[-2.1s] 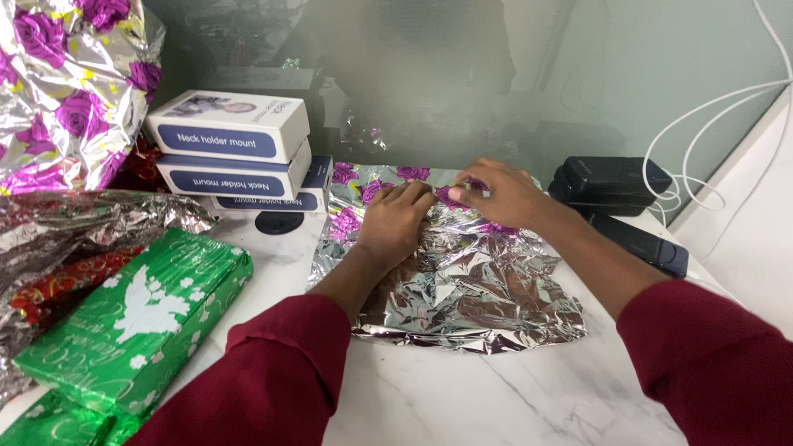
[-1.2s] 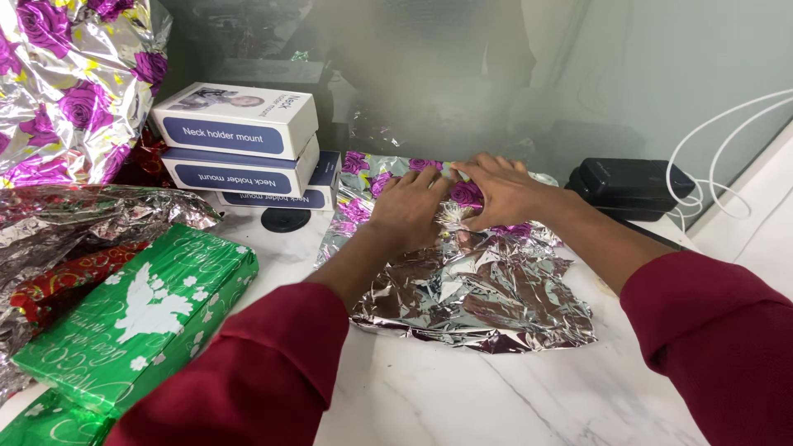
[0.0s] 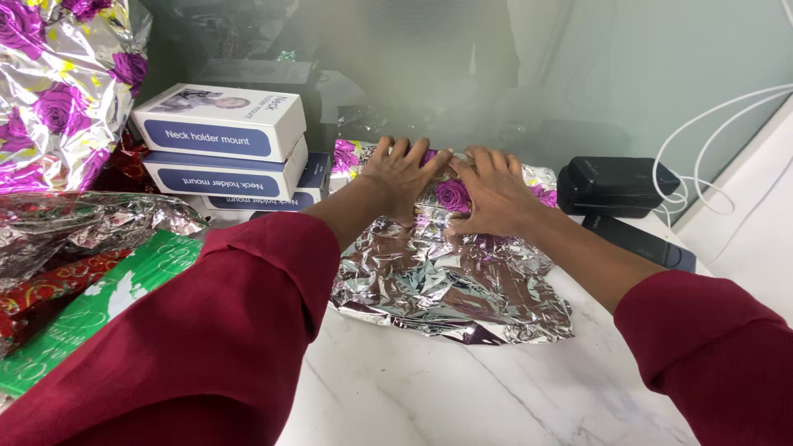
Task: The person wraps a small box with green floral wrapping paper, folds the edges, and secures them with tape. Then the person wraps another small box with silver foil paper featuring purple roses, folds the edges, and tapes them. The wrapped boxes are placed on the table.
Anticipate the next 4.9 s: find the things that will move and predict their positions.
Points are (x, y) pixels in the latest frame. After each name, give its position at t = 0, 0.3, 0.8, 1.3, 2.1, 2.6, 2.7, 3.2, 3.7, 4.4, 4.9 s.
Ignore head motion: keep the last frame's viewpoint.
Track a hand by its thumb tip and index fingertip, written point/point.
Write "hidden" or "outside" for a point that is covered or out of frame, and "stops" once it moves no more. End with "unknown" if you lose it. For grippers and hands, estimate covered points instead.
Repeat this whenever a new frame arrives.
silver foil wrapping paper with purple roses: (442, 244) (439, 243) (434, 242) (435, 238) (435, 237) (438, 237) (436, 238) (437, 237) (442, 264) (448, 264) (451, 261)
left hand: (399, 236)/(448, 150) (385, 220)/(430, 148) (348, 180)/(379, 134) (390, 191)/(418, 200) (316, 168)/(360, 175) (322, 179)/(317, 182) (335, 188)/(329, 189) (383, 203)/(392, 208) (460, 300)/(439, 267) (408, 231)/(420, 186) (434, 243)/(426, 195)
right hand: (450, 236)/(454, 160) (450, 236)/(451, 159) (453, 231)/(451, 158) (452, 232)/(449, 156) (446, 233)/(450, 159) (450, 234)/(449, 161) (450, 232)/(447, 159) (451, 234)/(453, 159) (463, 236)/(451, 184) stops

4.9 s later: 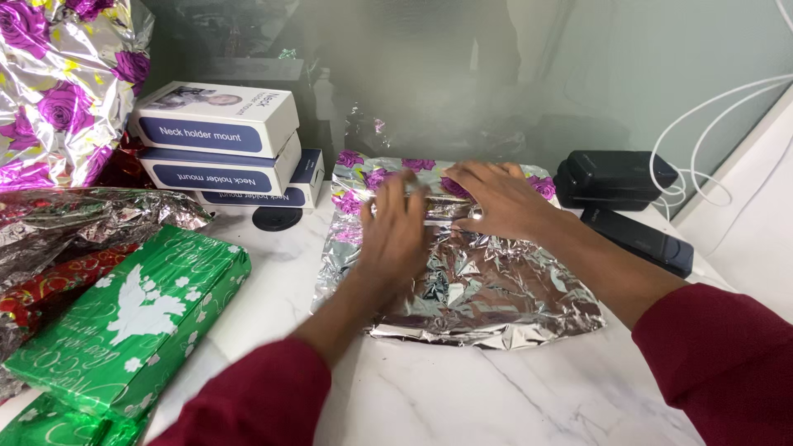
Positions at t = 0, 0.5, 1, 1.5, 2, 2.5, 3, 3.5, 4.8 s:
silver foil wrapping paper with purple roses: (451, 253) (451, 252) (448, 256) (454, 257) (452, 258) (451, 256) (454, 255) (446, 255) (444, 216)
small white and blue box: hidden (426, 221) (425, 223) (434, 224) (440, 224) (441, 221) (443, 221) (432, 223) hidden
left hand: (434, 235)/(426, 187) (449, 272)/(448, 257) (442, 264)/(443, 235) (431, 195)/(427, 192) (434, 203)/(433, 194) (430, 212)/(432, 190) (431, 211)/(434, 186) (429, 213)/(437, 189) (430, 206)/(440, 193)
right hand: (456, 232)/(449, 172) (452, 230)/(445, 185) (449, 230)/(441, 183) (453, 232)/(441, 184) (460, 208)/(442, 187) (457, 216)/(446, 183) (454, 223)/(448, 185) (439, 262)/(444, 244) (471, 233)/(456, 214)

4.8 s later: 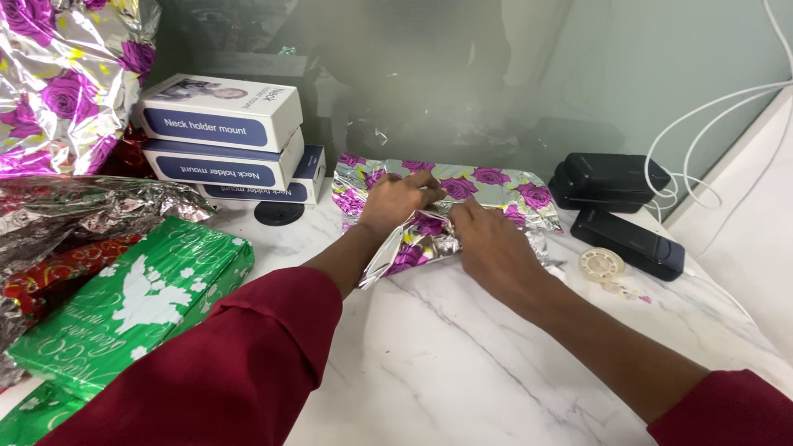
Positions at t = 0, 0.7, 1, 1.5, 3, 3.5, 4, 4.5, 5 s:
silver foil wrapping paper with purple roses: (446, 219) (444, 218) (444, 220) (442, 214) (440, 207) (442, 204) (442, 200) (441, 188) (439, 176)
left hand: (432, 209)/(441, 196) (433, 213)/(441, 195) (437, 215)/(442, 195) (431, 211)/(434, 198) (458, 176)/(439, 193) (436, 192)/(437, 180) (424, 146)/(430, 115) (466, 241)/(465, 206) (479, 227)/(460, 202)
right hand: (473, 237)/(458, 218) (474, 246)/(459, 231) (472, 250)/(458, 225) (475, 231)/(458, 213) (464, 211)/(451, 201) (453, 212)/(458, 193) (456, 204)/(467, 182) (458, 192)/(473, 176) (454, 178)/(452, 157)

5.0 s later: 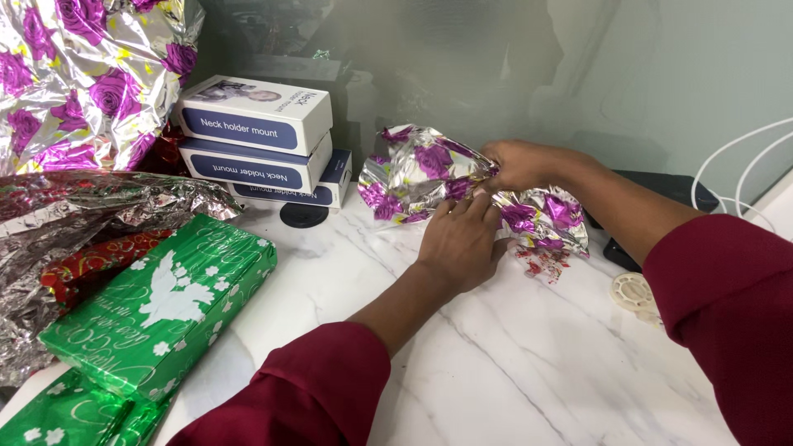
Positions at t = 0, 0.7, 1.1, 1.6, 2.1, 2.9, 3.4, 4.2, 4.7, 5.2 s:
left hand: (506, 244)/(488, 217) (510, 255)/(495, 230) (505, 247)/(495, 230) (497, 245)/(490, 231) (492, 243)/(488, 232) (429, 212)/(414, 193) (362, 177)/(341, 171) (479, 215)/(473, 200) (476, 193)/(462, 163) (478, 194)/(465, 167)
right hand: (483, 192)/(481, 170) (483, 191)/(484, 177) (502, 96)/(509, 88) (563, 250)/(572, 264) (606, 215)/(608, 231) (491, 249)/(493, 227) (497, 250)/(493, 228) (496, 247)/(491, 224) (494, 239)/(492, 230) (499, 198)/(502, 197)

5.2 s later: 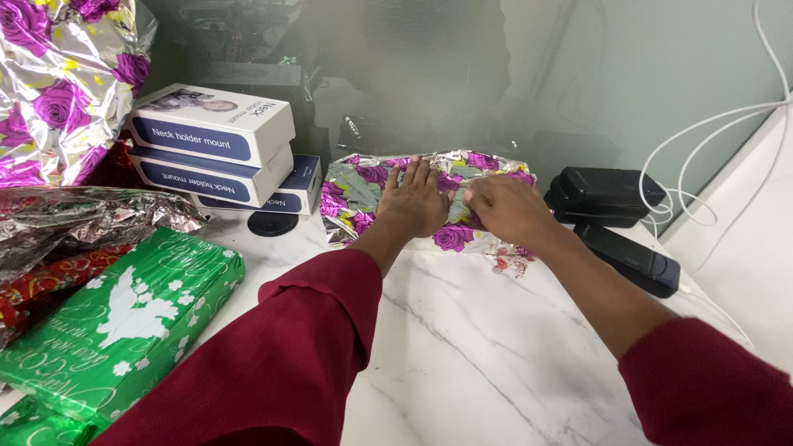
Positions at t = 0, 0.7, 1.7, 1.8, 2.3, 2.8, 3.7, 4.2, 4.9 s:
left hand: (450, 191)/(435, 164) (443, 181)/(430, 185) (436, 223)/(432, 211) (438, 233)/(434, 212) (450, 227)/(430, 187) (446, 222)/(429, 179) (454, 223)/(447, 172) (447, 216)/(446, 175) (438, 162)/(428, 161)
right hand: (469, 194)/(473, 193) (462, 189)/(457, 191) (455, 186)/(466, 204) (455, 186)/(465, 206) (465, 181)/(468, 170) (440, 255)/(441, 240) (492, 181)/(496, 174) (451, 169)/(464, 169) (451, 161)/(469, 156)

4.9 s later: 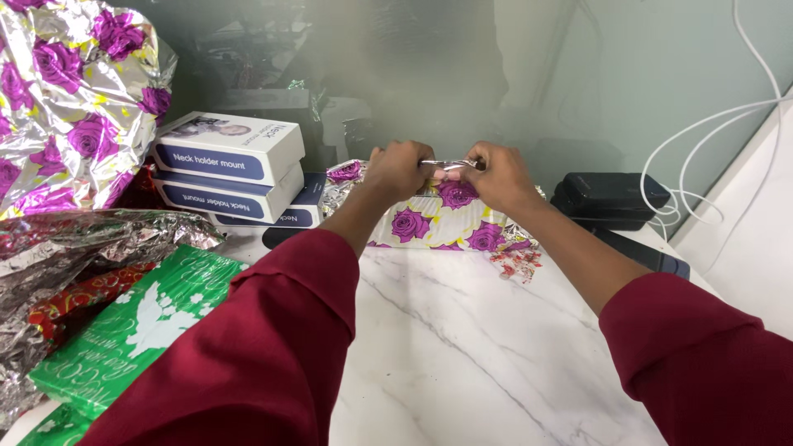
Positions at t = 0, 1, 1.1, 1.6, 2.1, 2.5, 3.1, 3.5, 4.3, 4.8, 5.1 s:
left hand: (438, 174)/(429, 173) (464, 174)/(454, 170) (462, 183)/(449, 177) (467, 216)/(452, 179) (467, 218)/(450, 180) (452, 232)/(444, 183) (447, 250)/(443, 204) (440, 247)/(436, 215) (454, 224)/(442, 198) (446, 223)/(440, 201) (445, 222)/(439, 199)
right hand: (451, 172)/(467, 167) (461, 168)/(460, 169) (463, 169)/(464, 173) (464, 174)/(465, 179) (479, 160)/(495, 165) (467, 213)/(468, 182) (465, 247)/(464, 198) (449, 255)/(458, 223) (509, 219)/(512, 198) (517, 253)/(511, 244) (508, 259)/(492, 244)

